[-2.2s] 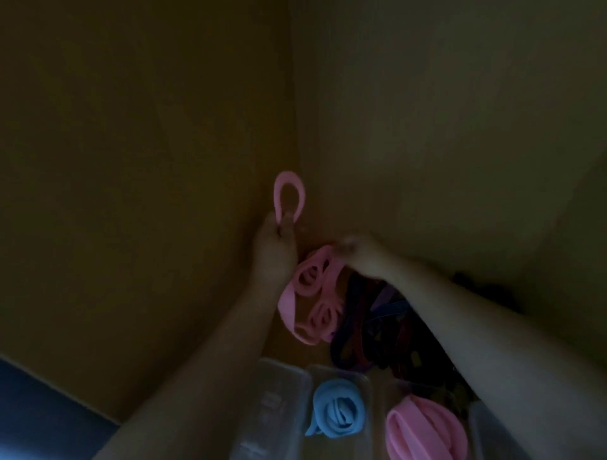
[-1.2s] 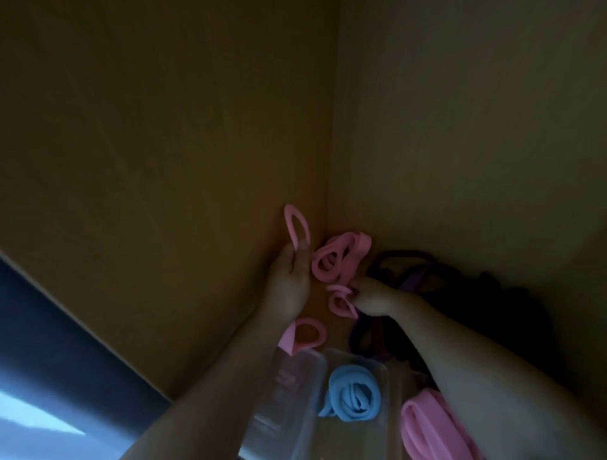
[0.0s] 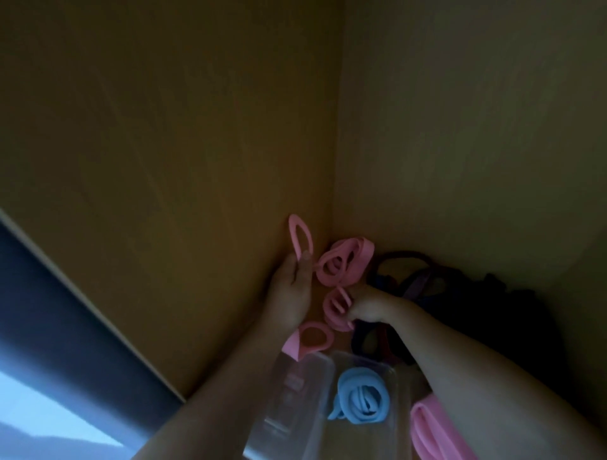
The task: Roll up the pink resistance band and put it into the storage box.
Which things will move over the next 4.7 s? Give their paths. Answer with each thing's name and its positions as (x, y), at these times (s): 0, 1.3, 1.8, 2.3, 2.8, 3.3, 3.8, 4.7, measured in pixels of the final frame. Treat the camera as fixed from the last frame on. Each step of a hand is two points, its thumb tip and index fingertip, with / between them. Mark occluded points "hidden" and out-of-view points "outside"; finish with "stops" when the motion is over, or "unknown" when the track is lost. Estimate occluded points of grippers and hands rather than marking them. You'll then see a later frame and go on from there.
pink resistance band: (302, 247) (317, 262) (312, 281) (358, 162) (420, 191) (433, 185) (429, 201) (435, 235)
pink resistance band: (346, 287) (348, 289) (365, 252) (437, 154) (444, 216) hidden hidden hidden
left hand: (304, 252)/(315, 259) (316, 263)/(325, 265) (324, 223)/(335, 221) (366, 77)/(386, 75) (477, 19)/(489, 32) (474, 86)/(489, 80) (480, 94)/(487, 100) (464, 46)/(491, 93)
right hand: (347, 324)/(337, 313) (340, 323)/(333, 313) (393, 206)/(376, 208) (483, 1)/outside outside outside (510, 8)/outside (478, 105)/(455, 91)

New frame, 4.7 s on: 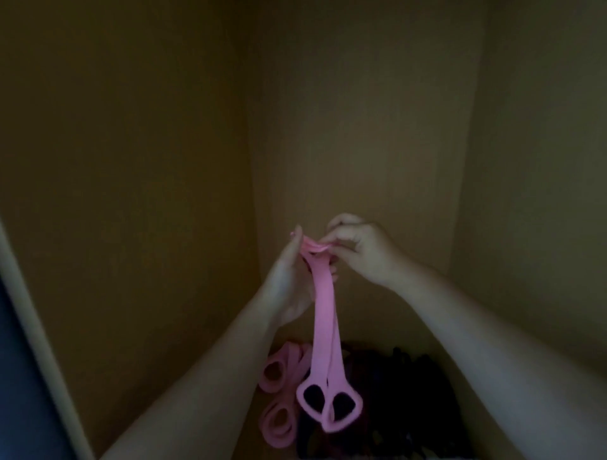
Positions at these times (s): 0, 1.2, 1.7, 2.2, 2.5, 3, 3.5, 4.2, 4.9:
pink resistance band: (325, 327) (341, 314) (341, 323) (344, 299) (333, 275) (330, 265) (334, 256) (344, 291) (355, 314)
left hand: (311, 229)/(335, 242) (335, 297)/(341, 303) (337, 329)/(338, 315) (333, 301)/(343, 284) (329, 275)/(332, 262) (329, 260)/(333, 250) (331, 252)/(331, 242) (336, 289)/(341, 273) (351, 319)/(350, 304)
right hand: (328, 250)/(315, 245) (345, 298)/(343, 294) (343, 314)/(346, 303) (359, 303)/(346, 299) (342, 308)/(329, 290) (338, 281)/(329, 278) (323, 298)/(323, 280) (353, 320)/(345, 290) (352, 316)/(353, 309)

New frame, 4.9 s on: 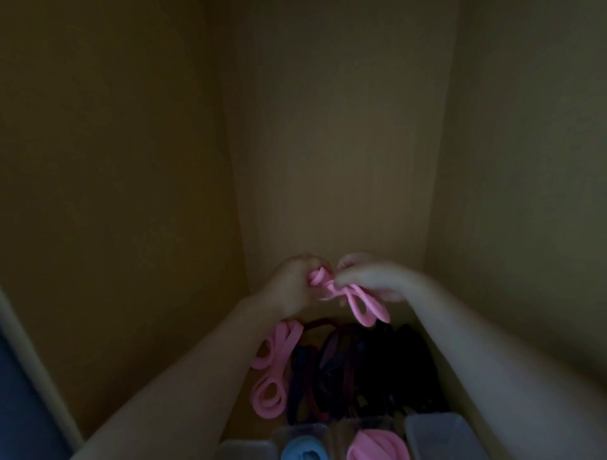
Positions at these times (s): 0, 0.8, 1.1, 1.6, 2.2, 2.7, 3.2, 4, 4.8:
pink resistance band: (337, 287) (325, 269) (330, 275) (314, 263) (310, 259) (308, 265) (302, 289) outside outside
left hand: (333, 292)/(332, 278) (318, 284)/(314, 258) (331, 290)/(335, 246) (316, 276)/(309, 256) (313, 264)/(306, 252) (307, 273)/(308, 255) (296, 294)/(303, 273) outside/(319, 445) outside
right hand: (334, 289)/(335, 282) (342, 261)/(337, 267) (338, 264)/(332, 267) (326, 260)/(323, 261) (323, 257)/(317, 246) (318, 264)/(321, 260) (315, 286)/(307, 278) outside outside

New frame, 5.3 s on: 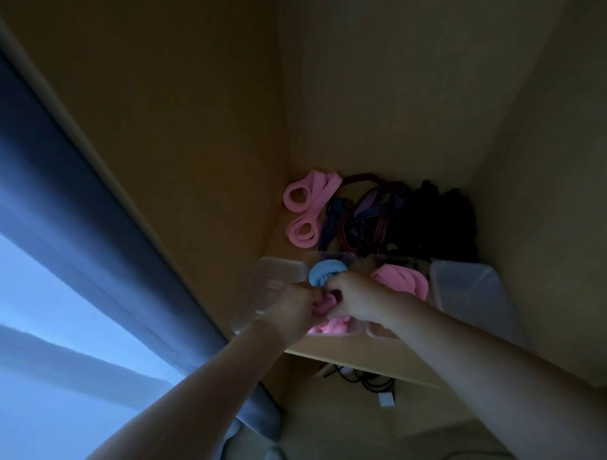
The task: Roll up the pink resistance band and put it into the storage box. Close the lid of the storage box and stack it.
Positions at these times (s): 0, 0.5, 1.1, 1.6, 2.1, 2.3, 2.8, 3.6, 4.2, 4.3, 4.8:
clear plastic lid: (268, 290) (268, 290) (269, 304) (272, 296) (270, 291) (270, 284) (300, 248) (332, 268) (336, 288) stops
left hand: (320, 309)/(320, 309) (307, 306)/(315, 306) (260, 346)/(263, 326) (261, 338)/(261, 341) (258, 340)/(259, 345) (259, 333)/(260, 330) (264, 315)/(264, 316) (269, 344)/(269, 327) (354, 308)/(336, 270) (359, 309)/(339, 270) (360, 314)/(347, 275)
right hand: (330, 312)/(323, 301) (336, 299)/(322, 278) (270, 282)/(264, 270) (288, 256)/(284, 259) (284, 248)/(279, 251) (275, 238)/(270, 240) (324, 200)/(312, 196) (357, 227)/(343, 226) (329, 243)/(324, 241) (322, 248)/(321, 242) (333, 257)/(325, 249)

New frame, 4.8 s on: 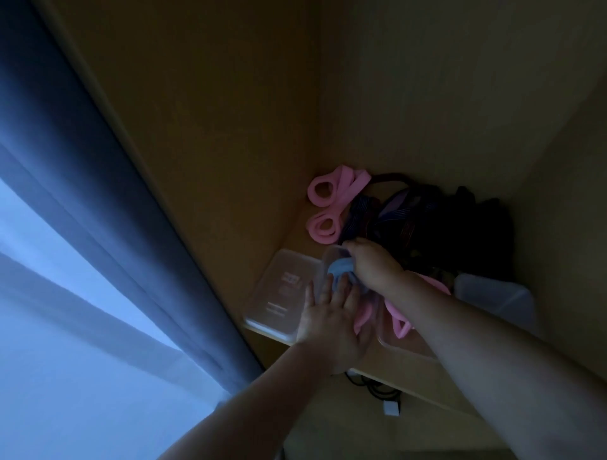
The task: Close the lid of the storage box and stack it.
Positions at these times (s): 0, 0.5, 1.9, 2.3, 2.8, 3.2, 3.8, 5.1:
clear plastic lid: (282, 294) (282, 294) (282, 294) (272, 291) (273, 288) (273, 285) (275, 270) (437, 311)
left hand: (373, 321)/(363, 278) (374, 321)/(364, 277) (296, 327)/(304, 312) (284, 341)/(286, 335) unknown
right hand: (351, 258)/(344, 249) (355, 255)/(349, 248) (322, 244)/(324, 246) (309, 256)/(307, 259) unknown

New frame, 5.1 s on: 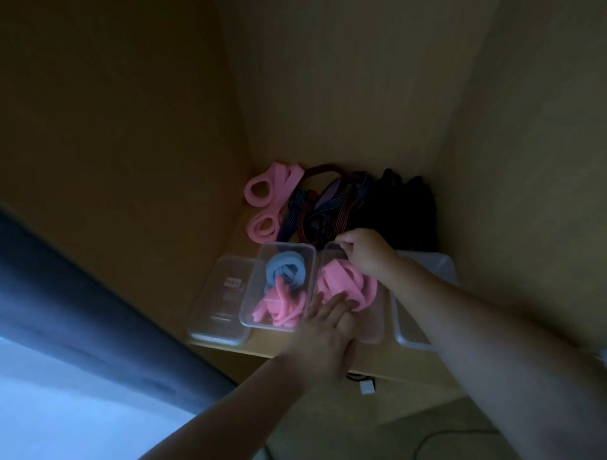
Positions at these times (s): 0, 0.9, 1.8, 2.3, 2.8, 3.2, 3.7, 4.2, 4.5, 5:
left hand: (353, 340)/(354, 321) (358, 346)/(358, 331) (342, 333)/(356, 331) (341, 343)/(357, 336) (362, 331)/(357, 304) (365, 327)/(366, 285) (368, 326)/(374, 297) (375, 319)/(366, 272) (372, 318)/(353, 271) (378, 321)/(337, 261)
right hand: (347, 247)/(343, 251) (334, 249)/(322, 243) (336, 242)/(329, 244) (340, 247)/(332, 258) (332, 248)/(325, 247) (334, 247)/(321, 243) (338, 240)/(329, 226) (357, 256)/(347, 234) (359, 273)/(348, 236) (362, 267)/(332, 242)

